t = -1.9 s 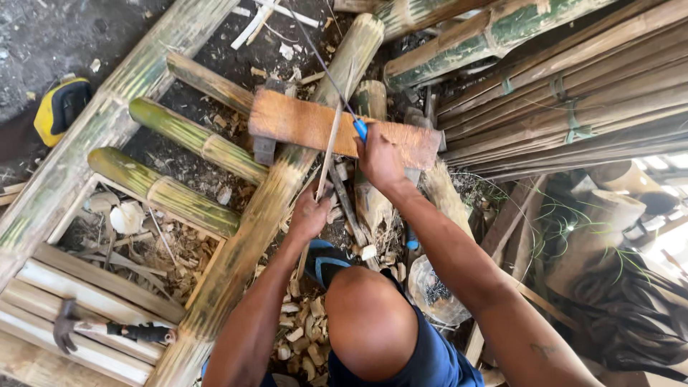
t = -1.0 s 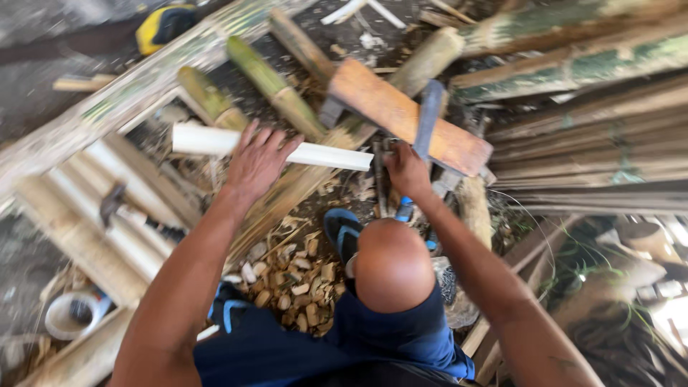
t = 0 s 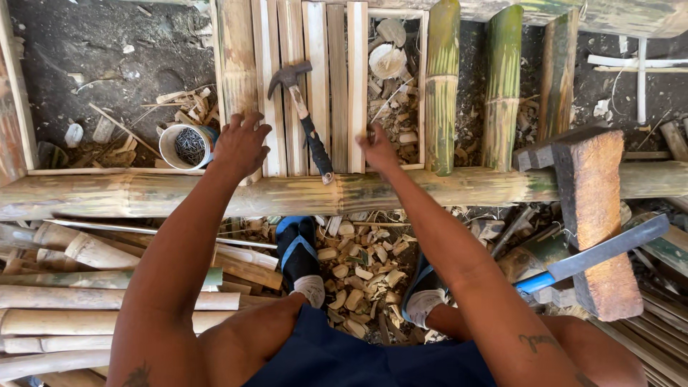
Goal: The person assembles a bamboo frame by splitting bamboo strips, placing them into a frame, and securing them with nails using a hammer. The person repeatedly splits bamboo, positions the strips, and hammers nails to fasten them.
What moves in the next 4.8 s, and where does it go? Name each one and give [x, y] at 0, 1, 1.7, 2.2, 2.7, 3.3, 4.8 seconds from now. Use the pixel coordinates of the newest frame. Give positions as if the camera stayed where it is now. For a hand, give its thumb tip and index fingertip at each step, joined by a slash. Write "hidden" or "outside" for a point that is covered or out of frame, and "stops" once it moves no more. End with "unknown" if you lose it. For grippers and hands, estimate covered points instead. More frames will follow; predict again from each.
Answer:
pale split bamboo strip: [358, 88] [359, 86] [430, 81] [378, 82] [365, 87] [327, 132] [368, 84]
left hand: [265, 151]/[267, 129] [197, 136]/[190, 135] [191, 139]/[188, 137] [353, 132]/[353, 123] [326, 129]/[322, 124] [354, 129]/[358, 124] [362, 129]/[359, 127]
right hand: [359, 136]/[366, 131] [363, 142]/[367, 129] [462, 85]/[471, 89] [374, 139]/[379, 132] [365, 142]/[371, 128] [405, 122]/[398, 110] [369, 139]/[369, 131]

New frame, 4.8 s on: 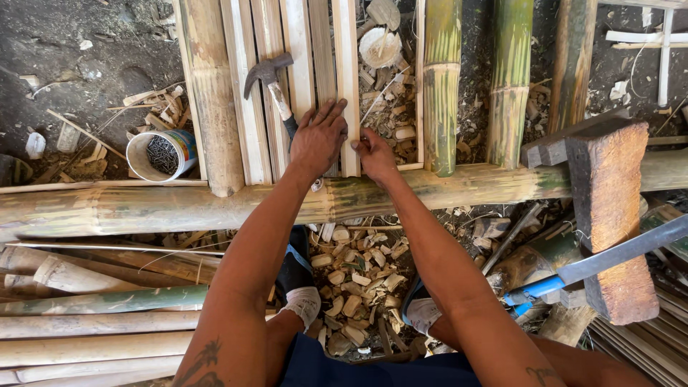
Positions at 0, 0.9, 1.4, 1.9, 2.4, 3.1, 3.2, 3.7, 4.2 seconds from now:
claw hammer with black grip: [286, 114] [286, 114] [286, 114] [306, 115] [395, 210] [386, 221] [380, 211] [387, 218] [385, 205]
left hand: [343, 135]/[339, 133] [323, 125]/[323, 122] [278, 150]/[280, 145] [273, 154]/[271, 147] [348, 177]/[346, 176] [348, 176]/[349, 169] [347, 177]/[347, 172] [340, 170]/[357, 150] [339, 170]/[358, 143]
right hand: [352, 143]/[352, 134] [346, 147]/[363, 130] [343, 169]/[339, 153] [321, 162]/[326, 146] [397, 223]/[402, 207] [385, 225]/[389, 215] [386, 225]/[392, 223] [388, 223]/[390, 216] [391, 217]/[398, 218]

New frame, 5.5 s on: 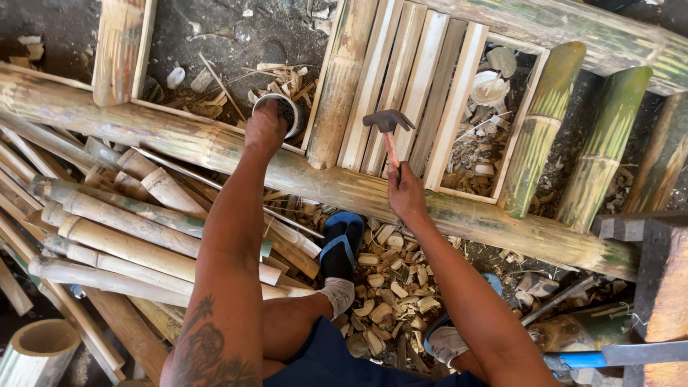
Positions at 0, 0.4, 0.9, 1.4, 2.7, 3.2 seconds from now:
claw hammer with black grip: [392, 156] [394, 155] [403, 158] [506, 106] [512, 82] [514, 65]
left hand: [281, 120]/[277, 114] [272, 112]/[276, 110] [280, 89]/[281, 85] [459, 31]/[461, 30] [482, 95]/[472, 54] [481, 99]/[473, 56]
right hand: [392, 170]/[393, 171] [390, 171]/[395, 172] [399, 170]/[401, 174] [500, 128]/[498, 115] [513, 82]/[498, 89] [512, 77]/[517, 67]

